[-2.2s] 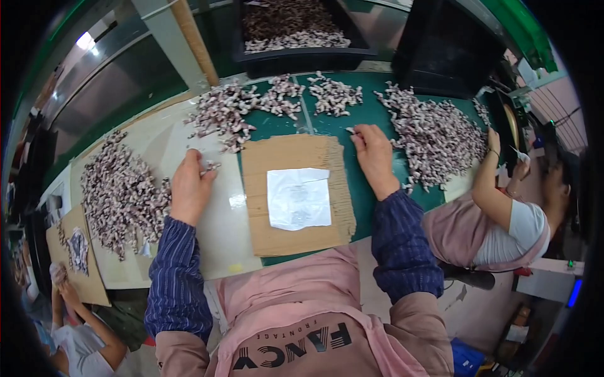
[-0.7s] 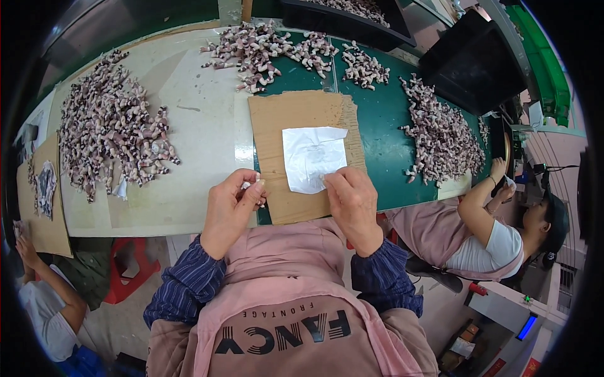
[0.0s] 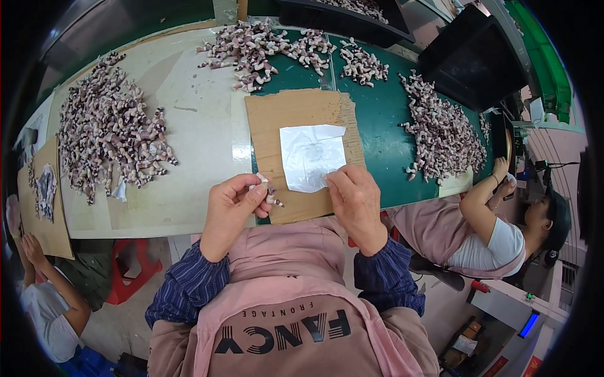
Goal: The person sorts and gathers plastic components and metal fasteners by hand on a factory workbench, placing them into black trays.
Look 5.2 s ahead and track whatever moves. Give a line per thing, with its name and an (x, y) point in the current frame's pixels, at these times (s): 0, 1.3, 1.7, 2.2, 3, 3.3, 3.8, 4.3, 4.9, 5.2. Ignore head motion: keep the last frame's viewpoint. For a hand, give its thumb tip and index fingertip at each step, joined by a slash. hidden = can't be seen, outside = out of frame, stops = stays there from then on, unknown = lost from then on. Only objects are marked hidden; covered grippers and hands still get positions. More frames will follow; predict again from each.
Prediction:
small white glue bottle: hidden hidden hidden hidden hidden outside (347, 187) (341, 198) stops
purple and white toy figure body: (268, 192) (274, 194) (277, 207) (259, 184) hidden hidden hidden hidden hidden hidden
small white toy limb: (326, 176) (289, 193) (288, 208) (270, 185) hidden hidden hidden hidden hidden hidden
left hand: (262, 186)/(270, 183) (270, 191)/(275, 194) (274, 205)/(278, 212) (248, 179)/(255, 179) (128, 146)/(124, 136) (185, 171)/(187, 157) (175, 145)/(177, 134) stops
right hand: (334, 182)/(333, 178) (300, 200)/(299, 192) (291, 215)/(293, 206) (275, 197)/(276, 177) unknown

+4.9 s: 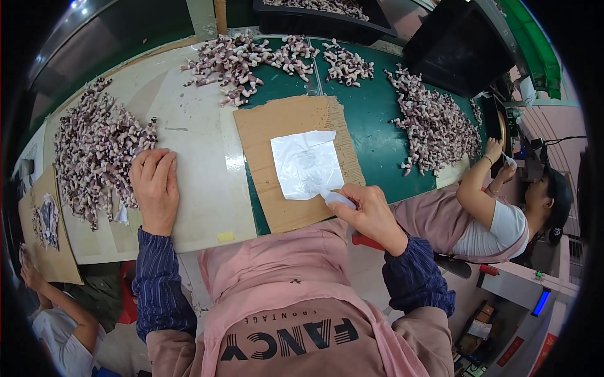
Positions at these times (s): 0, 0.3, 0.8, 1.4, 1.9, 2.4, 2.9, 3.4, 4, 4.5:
small white glue bottle: (339, 201) (339, 202) (342, 178) hidden hidden hidden hidden hidden hidden hidden
purple and white toy figure body: hidden hidden hidden hidden hidden hidden hidden (192, 98) (233, 155) (250, 184)
small white toy limb: hidden hidden hidden hidden hidden hidden hidden hidden (367, 137) (336, 179)
purple and white toy figure body: hidden hidden hidden hidden hidden hidden (198, 88) (185, 78) stops
right hand: (335, 206)/(341, 201) (335, 207)/(341, 203) (340, 185)/(336, 174) unknown

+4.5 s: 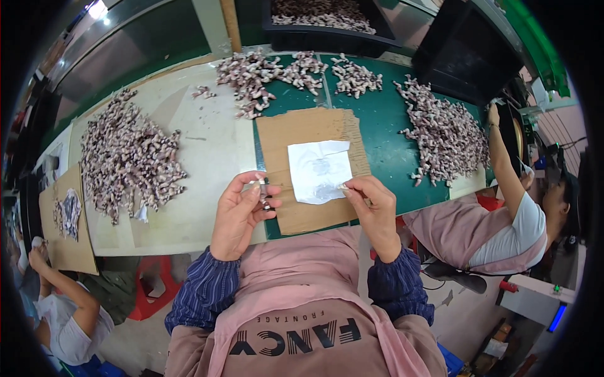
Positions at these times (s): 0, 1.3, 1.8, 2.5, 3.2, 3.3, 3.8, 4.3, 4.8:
purple and white toy figure body: (261, 191) (282, 208) (295, 209) (292, 215) (286, 230) (284, 222) hidden hidden hidden
small white toy limb: (343, 188) (334, 187) (314, 205) (301, 214) (293, 229) (290, 219) hidden hidden hidden
small white toy limb: hidden hidden hidden hidden hidden hidden hidden (367, 107) (374, 129)
left hand: (256, 185)/(262, 175) (270, 202)/(275, 196) (285, 205)/(286, 205) (286, 210)/(286, 212) (284, 216)/(282, 237) (278, 208)/(277, 231) (143, 136)/(134, 140) (240, 117)/(241, 108) (233, 141)/(234, 136)
right hand: (349, 191)/(350, 184) (340, 193)/(338, 186) (325, 211)/(325, 201) (309, 222)/(309, 212) (302, 230)/(304, 223) (296, 225)/(296, 218) (355, 92)/(356, 87) (371, 107)/(371, 103) (377, 133)/(380, 131)

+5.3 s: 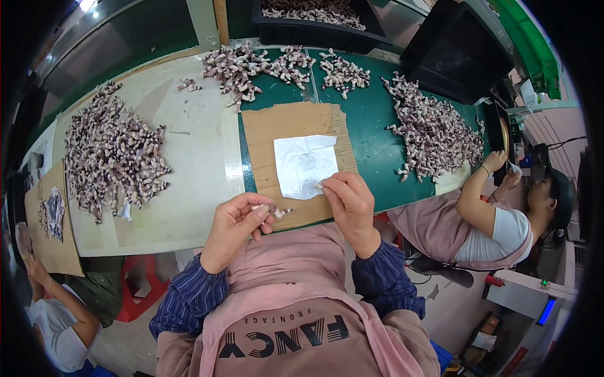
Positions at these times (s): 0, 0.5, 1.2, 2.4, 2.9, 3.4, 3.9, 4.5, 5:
purple and white toy figure body: (272, 210) (282, 213) (288, 207) (267, 207) hidden hidden hidden hidden hidden
small white toy limb: (321, 186) (315, 185) (301, 203) (276, 209) hidden hidden hidden hidden hidden
purple and white toy figure body: (189, 85) (189, 85) (189, 85) (189, 85) (189, 85) (186, 88) (236, 172) (272, 217) (281, 214)
small white toy limb: hidden hidden hidden hidden hidden (351, 96) (356, 108) (315, 187) (320, 184)
left hand: (264, 208)/(270, 204) (271, 209)/(274, 209) (279, 204)/(283, 207) (255, 198)/(258, 199) (121, 133)/(121, 126) (183, 90)/(177, 90) (227, 170)/(232, 165) (263, 213)/(272, 210) (272, 209)/(278, 210)
right hand: (327, 188)/(328, 182) (324, 189)/(323, 182) (312, 209)/(311, 200) (291, 211)/(288, 204) (354, 101)/(346, 92) (350, 101)/(356, 96) (358, 115)/(362, 113) (324, 193)/(321, 185) (326, 190)/(323, 182)

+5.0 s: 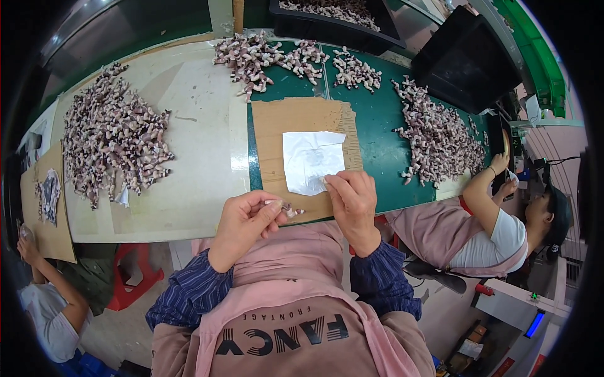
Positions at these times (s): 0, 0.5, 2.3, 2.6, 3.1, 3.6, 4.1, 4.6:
purple and white toy figure body: (286, 208) (291, 204) (150, 121) hidden hidden hidden hidden hidden
small white toy limb: (326, 180) (302, 203) hidden hidden hidden hidden hidden hidden
purple and white toy figure body: hidden hidden hidden hidden (248, 92) (235, 156) (266, 204) (283, 202)
small white toy limb: hidden hidden hidden hidden (370, 90) (353, 140) (322, 180) (325, 180)
left hand: (277, 202)/(283, 204) (284, 200)/(289, 204) (136, 114)/(134, 117) (100, 109)/(95, 107) (248, 98)/(241, 92) (233, 154)/(234, 145) (259, 202)/(267, 189) (273, 200)/(275, 196)
right hand: (331, 187)/(330, 179) (313, 209)/(312, 201) (362, 95)/(361, 91) (348, 83)/(349, 76) (366, 96)/(370, 93) (355, 146)/(356, 142) (330, 186)/(328, 179) (331, 186)/(330, 179)

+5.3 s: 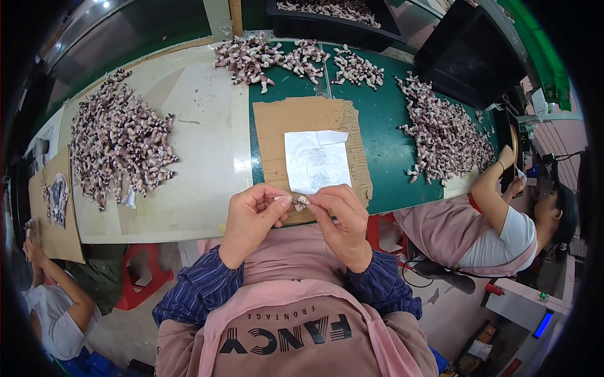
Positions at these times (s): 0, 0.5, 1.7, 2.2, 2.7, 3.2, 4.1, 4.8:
purple and white toy figure body: (293, 202) (290, 212) (155, 138) hidden hidden hidden hidden hidden
purple and white toy figure body: hidden hidden hidden hidden (252, 86) (260, 164) (278, 204) (287, 203)
small white toy limb: hidden hidden hidden (371, 90) (374, 107) (348, 154) (329, 182) (325, 180)
left hand: (287, 198)/(288, 198) (288, 209)/(286, 209) (145, 134)/(145, 136) (204, 98)/(208, 91) (242, 94)/(247, 81) (257, 161)/(259, 147) (274, 198)/(282, 193) (278, 198)/(287, 199)
right hand: (314, 206)/(313, 198) (307, 216)/(307, 211) (374, 107)/(374, 101) (375, 94)/(377, 91) (377, 113)/(380, 113) (352, 160)/(348, 154) (338, 187)/(335, 180) (337, 189)/(330, 179)

